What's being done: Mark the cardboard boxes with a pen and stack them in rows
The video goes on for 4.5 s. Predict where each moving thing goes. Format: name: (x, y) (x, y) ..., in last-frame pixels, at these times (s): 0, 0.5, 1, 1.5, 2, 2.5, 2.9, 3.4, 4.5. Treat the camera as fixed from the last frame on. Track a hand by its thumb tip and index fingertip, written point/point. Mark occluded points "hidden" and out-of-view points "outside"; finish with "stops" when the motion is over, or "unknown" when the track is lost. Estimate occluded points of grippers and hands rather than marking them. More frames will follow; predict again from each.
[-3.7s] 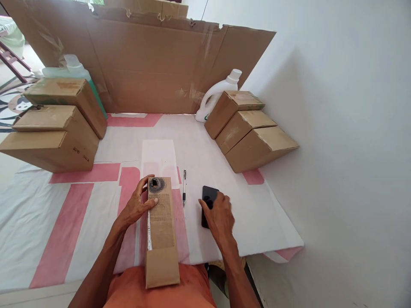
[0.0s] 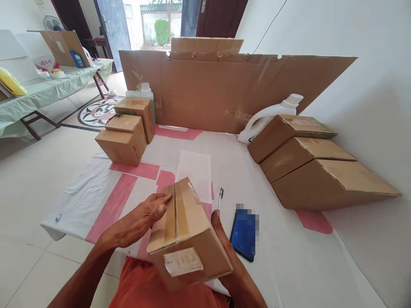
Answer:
narrow cardboard box with white label: (186, 235) (180, 192) (171, 181) (108, 154) (112, 156) stops
wide cardboard box with black scribbled corner: (331, 186) (331, 186) (331, 186) (331, 186) (331, 186) (331, 186) (369, 182) (356, 168) (190, 181)
left hand: (165, 208)/(176, 197) (168, 207)/(172, 205) (169, 208)/(157, 187) (115, 170)/(104, 166) unknown
right hand: (211, 209)/(180, 216) (198, 197)/(184, 193) (170, 211)/(176, 194) (122, 174)/(122, 165) (274, 185)/(274, 182) (377, 203)/(340, 196) (385, 202)/(339, 193) (315, 195)/(296, 183) (207, 200)/(198, 198)

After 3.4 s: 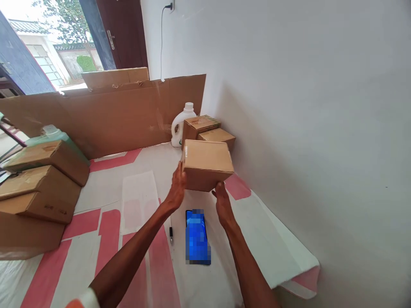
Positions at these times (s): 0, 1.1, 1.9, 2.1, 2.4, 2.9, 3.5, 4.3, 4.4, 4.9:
wide cardboard box with black scribbled corner: (206, 164) (124, 220) (122, 277) outside outside outside outside outside outside outside
black and clear pen: (171, 231) (171, 231) (171, 231) (171, 231) (171, 231) (171, 231) (171, 231) (144, 249) (145, 261) (144, 256)
left hand: (182, 172)/(182, 163) (101, 261)/(100, 237) (72, 258)/(87, 231) (89, 265)/(106, 243) (99, 290)/(108, 261) (99, 275)/(106, 259) (101, 265)/(110, 252) (103, 279)/(109, 253) (100, 300)/(112, 255) (105, 304)/(115, 254)
right hand: (217, 183)/(210, 175) (141, 235)/(139, 233) unknown

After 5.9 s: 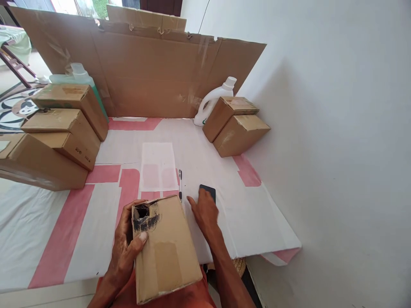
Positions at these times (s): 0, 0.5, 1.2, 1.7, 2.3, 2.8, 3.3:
wide cardboard box with black scribbled corner: (166, 248) (168, 246) (161, 249) (169, 245) (176, 245) (175, 218) (144, 223)
black smartphone: (207, 199) (198, 211) (169, 250) (217, 195) (216, 204) stops
left hand: (144, 228)/(142, 204) (147, 231)/(145, 206) (143, 229)/(149, 210) (142, 234)/(144, 206) (131, 217)/(141, 201) (139, 215)/(148, 202) (84, 236)/(96, 202)

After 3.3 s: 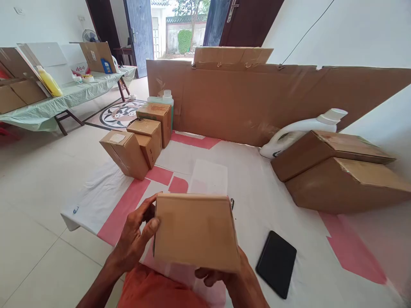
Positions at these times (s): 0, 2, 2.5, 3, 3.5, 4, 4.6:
wide cardboard box with black scribbled corner: (195, 232) (114, 173) stops
small taped cardboard box with circled hole: (344, 186) hidden (349, 182) (240, 174) (203, 191) (210, 202) (218, 218)

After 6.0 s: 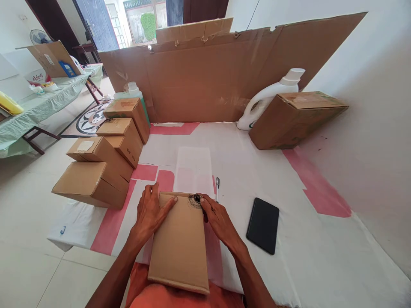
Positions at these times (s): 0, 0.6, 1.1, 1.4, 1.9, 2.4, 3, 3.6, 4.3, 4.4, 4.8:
small taped cardboard box with circled hole: (180, 241) (184, 240) (183, 239) (182, 238) (179, 235) (177, 236) (179, 237) (179, 238) (173, 242) (172, 241) (175, 238)
black smartphone: (263, 225) (263, 225) (263, 225) (263, 225) (263, 225) (263, 225) (263, 225) (257, 222) (198, 223) (196, 223) (245, 206)
black and clear pen: (217, 190) (217, 190) (217, 190) (217, 196) (222, 197) (225, 199) (222, 205) stops
left hand: (174, 196)/(163, 187) (193, 197)/(189, 201) (196, 202)/(199, 204) (196, 202)/(198, 205) (203, 216)/(189, 198) (204, 217)/(188, 199) (201, 217)/(187, 198) (200, 215)/(187, 197) (181, 203)/(185, 205) (181, 203)/(185, 206) (202, 217)/(189, 196)
right hand: (201, 197)/(191, 201) (199, 198)/(193, 200) (217, 197)/(221, 203) (215, 198)/(217, 202) (209, 194)/(206, 196) (209, 197)/(209, 204) (216, 203)/(222, 205) (251, 216)/(252, 216) (207, 202)/(179, 212) (204, 204)/(179, 214) (251, 193)/(241, 207)

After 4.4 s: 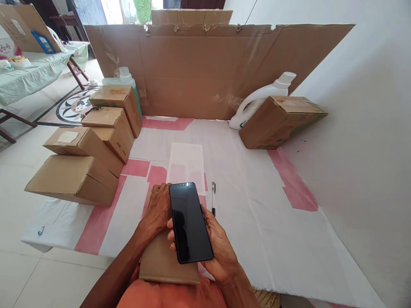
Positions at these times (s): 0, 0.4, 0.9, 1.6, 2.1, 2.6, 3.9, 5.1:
small taped cardboard box with circled hole: (166, 241) (169, 238) (170, 238) (162, 235) (153, 200) (59, 247) (104, 251) (27, 237)
black smartphone: (191, 222) (235, 203) (240, 215) stops
left hand: (175, 201)/(178, 203) (195, 214)/(182, 193) (155, 189)/(148, 176) (130, 207)/(154, 209) unknown
right hand: (200, 203)/(175, 214) (243, 191)/(232, 203) (246, 209)/(249, 220) (182, 261)/(186, 214) (173, 221)/(175, 198) (110, 258)/(102, 225) (173, 264)/(178, 224) (18, 257)/(33, 207)

